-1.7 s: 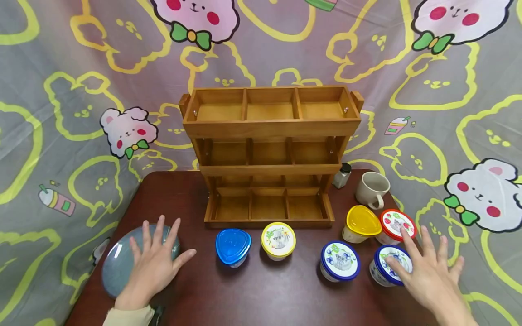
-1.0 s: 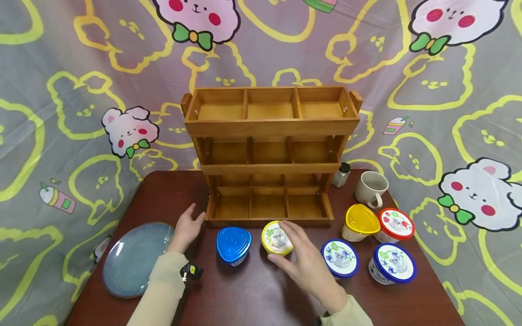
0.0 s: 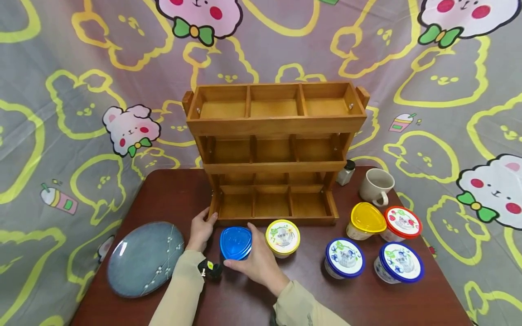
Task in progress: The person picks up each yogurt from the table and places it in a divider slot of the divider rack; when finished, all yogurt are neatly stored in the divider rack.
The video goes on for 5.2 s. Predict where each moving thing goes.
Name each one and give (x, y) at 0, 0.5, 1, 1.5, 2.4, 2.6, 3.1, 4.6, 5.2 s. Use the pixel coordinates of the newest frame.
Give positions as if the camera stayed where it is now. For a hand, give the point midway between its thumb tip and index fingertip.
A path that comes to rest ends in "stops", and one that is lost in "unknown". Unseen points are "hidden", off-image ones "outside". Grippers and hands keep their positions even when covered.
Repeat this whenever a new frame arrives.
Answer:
yogurt cup with blue triangular lid: (236, 244) (234, 249) (244, 246) (257, 234) (259, 199) (255, 194) (250, 190) (241, 194) (234, 193)
right hand: (236, 242) (234, 248) (243, 246) (257, 234) (259, 199) (256, 194) (250, 188) (240, 190) (233, 187)

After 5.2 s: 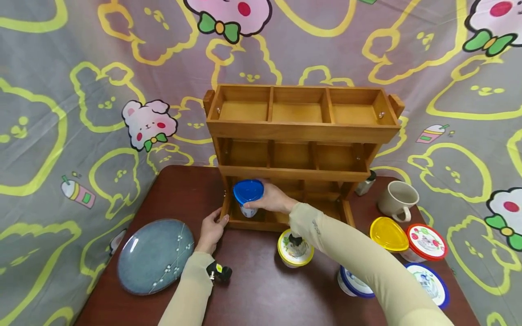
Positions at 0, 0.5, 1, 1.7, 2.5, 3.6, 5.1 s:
yogurt cup with round yellow-rimmed lid: (295, 250) (295, 250) (295, 250) (295, 250) (295, 250) (295, 248) (291, 219)
right hand: (247, 191) (246, 193) (246, 195) (283, 200) (308, 256) (296, 249) (292, 220)

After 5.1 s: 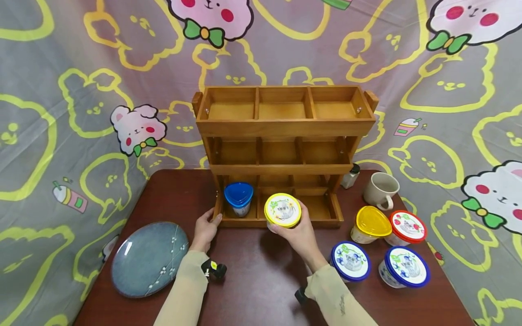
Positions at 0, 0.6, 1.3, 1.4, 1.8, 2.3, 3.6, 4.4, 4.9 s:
yogurt cup with round yellow-rimmed lid: (282, 212) (282, 196) (278, 196) (277, 196) (276, 197) stops
right hand: (283, 213) (282, 196) (278, 195) (278, 196) (278, 199) (278, 201) (340, 233) (361, 268) (356, 262)

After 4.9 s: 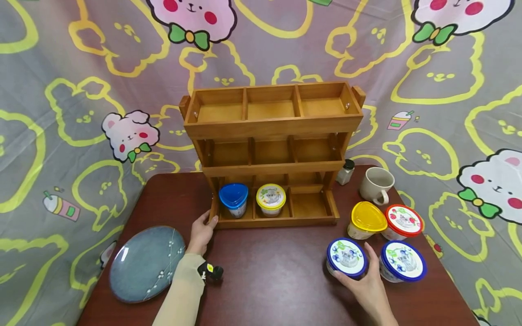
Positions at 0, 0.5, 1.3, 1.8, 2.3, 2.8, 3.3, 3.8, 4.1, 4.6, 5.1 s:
smaller yogurt cup with round blue-rimmed lid: (347, 259) (346, 258) (345, 258) (339, 240) (329, 215) (320, 199) (315, 197) stops
right hand: (353, 258) (349, 258) (348, 257) (342, 238) (332, 212) (322, 197) (318, 195) (316, 197) (316, 197) (316, 197) (324, 198)

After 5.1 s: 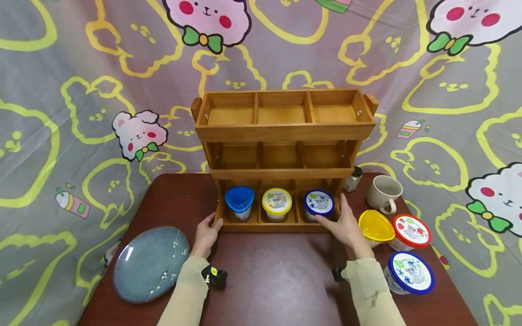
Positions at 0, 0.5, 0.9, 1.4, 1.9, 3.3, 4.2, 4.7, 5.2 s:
larger yogurt cup with round blue-rimmed lid: (409, 273) (409, 273) (409, 273) (409, 273) (411, 274) (401, 257) (335, 225) (328, 146) (261, 66)
right hand: (331, 204) (399, 225) (438, 259) (425, 272) (416, 269) (404, 254) (334, 224) (327, 145) (259, 62)

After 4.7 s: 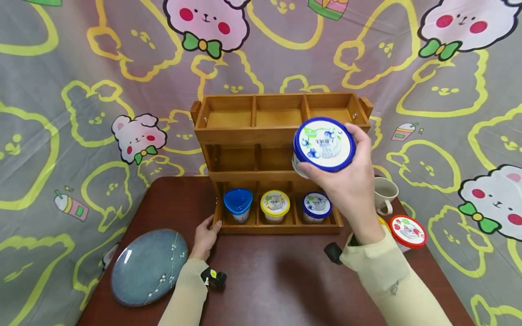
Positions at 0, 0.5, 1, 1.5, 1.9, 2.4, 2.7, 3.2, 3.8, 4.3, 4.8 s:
larger yogurt cup with round blue-rimmed lid: (324, 147) (259, 70) (222, 90) (225, 103) stops
right hand: (323, 146) (257, 67) (222, 84) (225, 97) (225, 97) (231, 94) (272, 84) (378, 159) (391, 259) (388, 248) (374, 221)

